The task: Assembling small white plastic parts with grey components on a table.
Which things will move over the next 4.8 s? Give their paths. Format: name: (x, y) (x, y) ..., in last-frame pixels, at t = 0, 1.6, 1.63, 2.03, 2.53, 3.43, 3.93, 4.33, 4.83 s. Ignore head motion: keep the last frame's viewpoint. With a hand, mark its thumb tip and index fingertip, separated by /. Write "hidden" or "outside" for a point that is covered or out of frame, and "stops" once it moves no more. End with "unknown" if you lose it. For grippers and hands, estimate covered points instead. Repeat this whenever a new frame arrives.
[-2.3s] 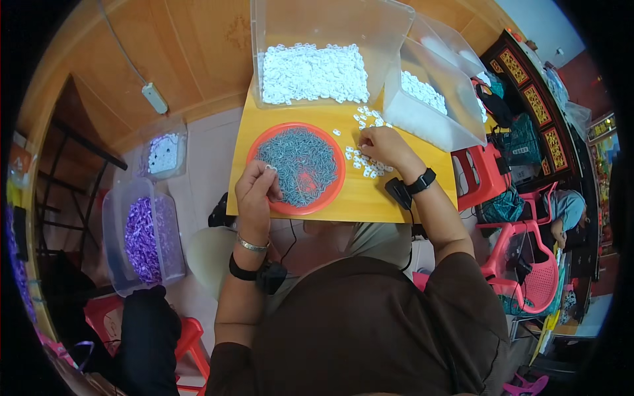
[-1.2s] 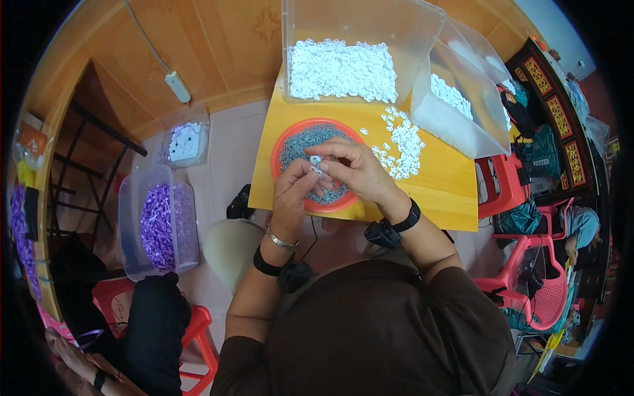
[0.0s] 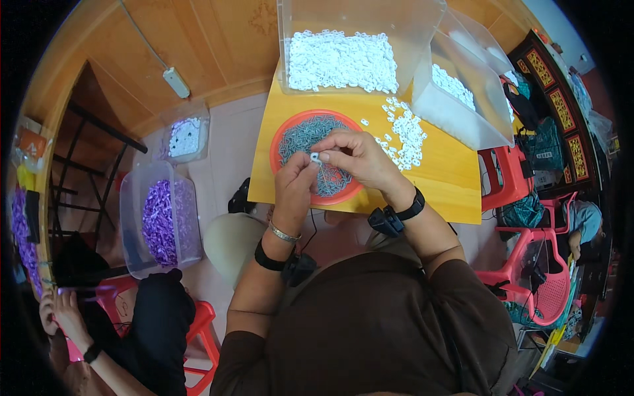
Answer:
white oval plastic shell: (315, 156) (321, 171) (321, 172) (322, 166) (348, 151) hidden hidden hidden hidden
small white plastic insert: (365, 122) (365, 122) (365, 122) (365, 122) (365, 122) (342, 139) (328, 151) (307, 160) (290, 154)
left hand: (314, 165)/(316, 171) (308, 167)/(319, 177) (308, 167)/(319, 177) (310, 162)/(322, 171) (311, 164)/(322, 175) (275, 151)/(287, 159) (307, 157)/(312, 165) (312, 163)/(312, 168) (290, 155)/(293, 163)
right hand: (323, 157)/(315, 152) (320, 180)/(316, 166) (320, 179)/(316, 165) (323, 176)/(321, 160) (351, 160)/(352, 143) (363, 124)/(366, 119) (333, 147)/(331, 144) (313, 159)/(310, 156) (328, 158)/(324, 148)

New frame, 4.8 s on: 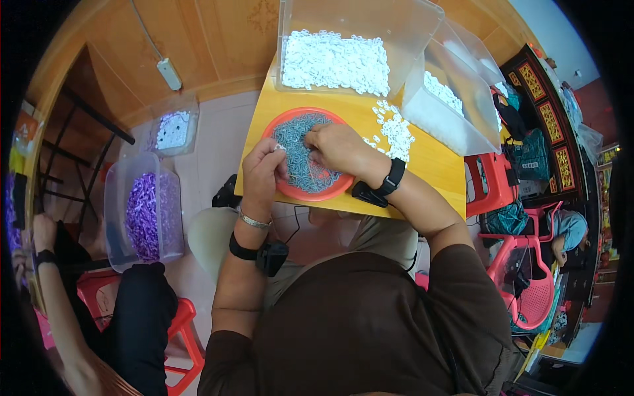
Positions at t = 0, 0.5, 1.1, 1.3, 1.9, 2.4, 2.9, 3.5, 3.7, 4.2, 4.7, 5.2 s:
small white plastic insert: (280, 148) (287, 149) (300, 153) (305, 155) (307, 157) (306, 161) (305, 157) (305, 159) (306, 163) (307, 157) (305, 155) (301, 152)
small grey metal spring: hidden hidden (311, 143) (310, 147) (307, 153) (304, 157) (304, 154) (303, 156) hidden hidden hidden hidden
left hand: (280, 150)/(282, 158) (286, 152)/(288, 160) (299, 154)/(300, 163) (302, 157)/(303, 164) (303, 160)/(303, 167) (305, 165)/(304, 171) (303, 162)/(302, 170) (302, 162)/(300, 171) (302, 165)/(302, 173) (302, 160)/(303, 167) (297, 159)/(299, 166) (290, 156)/(294, 162)
right hand: (316, 156)/(313, 146) (319, 142)/(319, 136) (317, 141)/(313, 140) (316, 140)/(313, 144) (311, 148)/(312, 155) (307, 157)/(315, 162) (309, 153)/(314, 160) (308, 156)/(312, 156) (307, 159)/(313, 158) (354, 121)/(352, 117) (373, 127)/(372, 118) (405, 132)/(403, 127)

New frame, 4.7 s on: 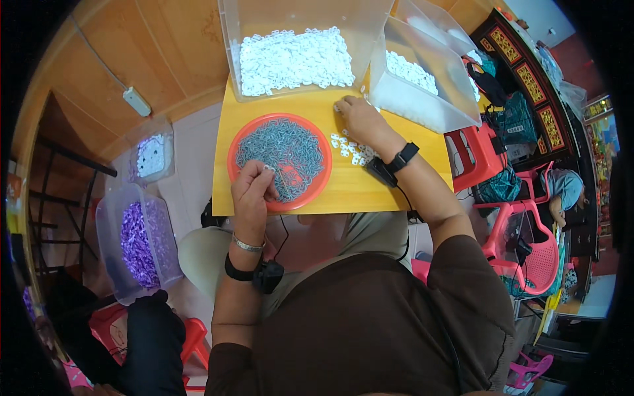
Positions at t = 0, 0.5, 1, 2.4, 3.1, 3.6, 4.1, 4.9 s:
white oval plastic shell: hidden hidden hidden hidden hidden hidden (316, 121) (281, 156)
left hand: (267, 171)/(270, 177) (259, 168)/(264, 174) (254, 169)/(258, 174) (259, 168)/(264, 175) (268, 169)/(271, 177) stops
right hand: (344, 120)/(341, 110) (378, 119)/(376, 114) (359, 109)/(356, 103) (393, 91)/(398, 73) (392, 90)/(394, 84) (350, 103)/(352, 105) (318, 121)/(315, 115) (288, 157)/(285, 153)

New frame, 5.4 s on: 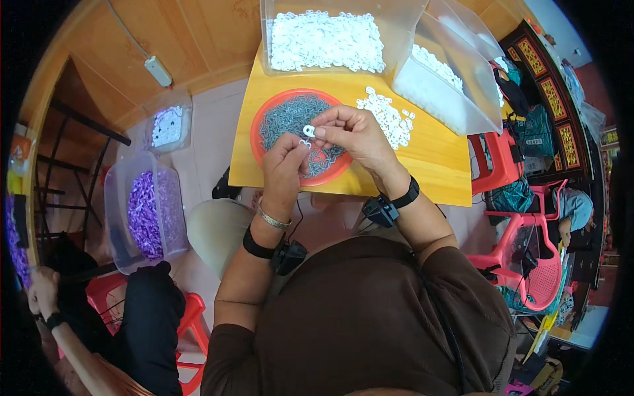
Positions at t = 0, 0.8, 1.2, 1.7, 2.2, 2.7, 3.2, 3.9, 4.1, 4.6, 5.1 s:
white oval plastic shell: (309, 131) (309, 134) (306, 138) (306, 143) (309, 149) (309, 156) (312, 150) (406, 70) hidden hidden hidden
left hand: (303, 146)/(304, 153) (306, 147)/(306, 155) (302, 146)/(307, 155) (302, 144)/(312, 152) (298, 144)/(308, 156) (296, 151)/(311, 156) (301, 149)/(312, 158) (273, 140)/(291, 144) (243, 133)/(261, 136) (240, 129)/(256, 131) (247, 137)/(261, 139)
right hand: (319, 131)/(312, 124) (319, 137)/(314, 130) (313, 148)/(310, 135) (314, 155)/(308, 139) (309, 157)/(305, 141) (311, 161)/(306, 149) (313, 158)/(311, 143) (399, 80)/(408, 66) (451, 49)/(457, 37) (366, 99)/(362, 95) (353, 98)/(353, 95)

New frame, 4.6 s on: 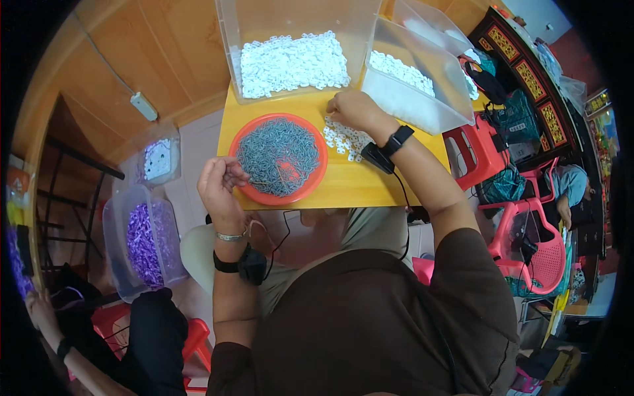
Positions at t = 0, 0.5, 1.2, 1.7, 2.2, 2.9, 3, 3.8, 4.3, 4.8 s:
small white plastic insert: hidden hidden hidden hidden hidden (264, 189) (260, 191) (248, 190) (251, 191) (244, 192)
left hand: (217, 160)/(232, 161) (222, 167)/(236, 168) (247, 191)/(263, 193) (252, 201)/(265, 203) (254, 195)/(266, 196) (262, 190)/(270, 194) (258, 194)/(264, 199) (248, 194)/(252, 201) (251, 195)/(256, 201) (243, 195)/(249, 200)
right hand: (335, 116)/(332, 113) (324, 117)/(323, 114) (321, 114)/(324, 108) (321, 117)/(320, 112) (310, 121)/(312, 120) (275, 193)/(269, 187) (278, 184)/(272, 177) (287, 146)/(290, 143) (293, 147)/(295, 145) (288, 167)/(290, 163)

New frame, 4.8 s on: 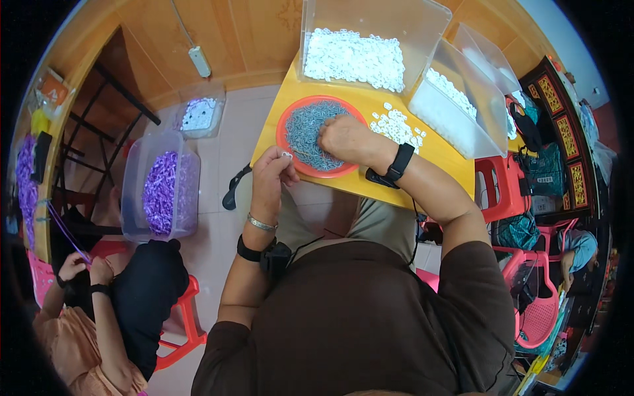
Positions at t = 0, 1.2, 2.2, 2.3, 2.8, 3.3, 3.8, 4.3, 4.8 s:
small white plastic insert: (286, 154) (302, 157) (312, 165) (314, 166) (313, 166) (317, 166) (322, 169) (290, 157) (296, 158)
small grey metal spring: hidden (314, 145) (310, 160) (313, 162) (313, 160) (316, 162) hidden hidden hidden
left hand: (285, 157)/(289, 163) (300, 158)/(302, 166) (312, 166)/(313, 171) (314, 167)/(314, 173) (311, 168)/(313, 173) (316, 168)/(316, 176) (317, 168)/(318, 176) (288, 158)/(292, 164) (294, 158)/(296, 166)
right hand: (331, 147)/(333, 144) (321, 142)/(320, 145) (316, 159)/(319, 159) (318, 161)/(324, 161) (322, 157)/(323, 161) (323, 163)/(327, 162) (330, 160)/(332, 158) (383, 104)/(382, 102) (383, 110)/(383, 105)

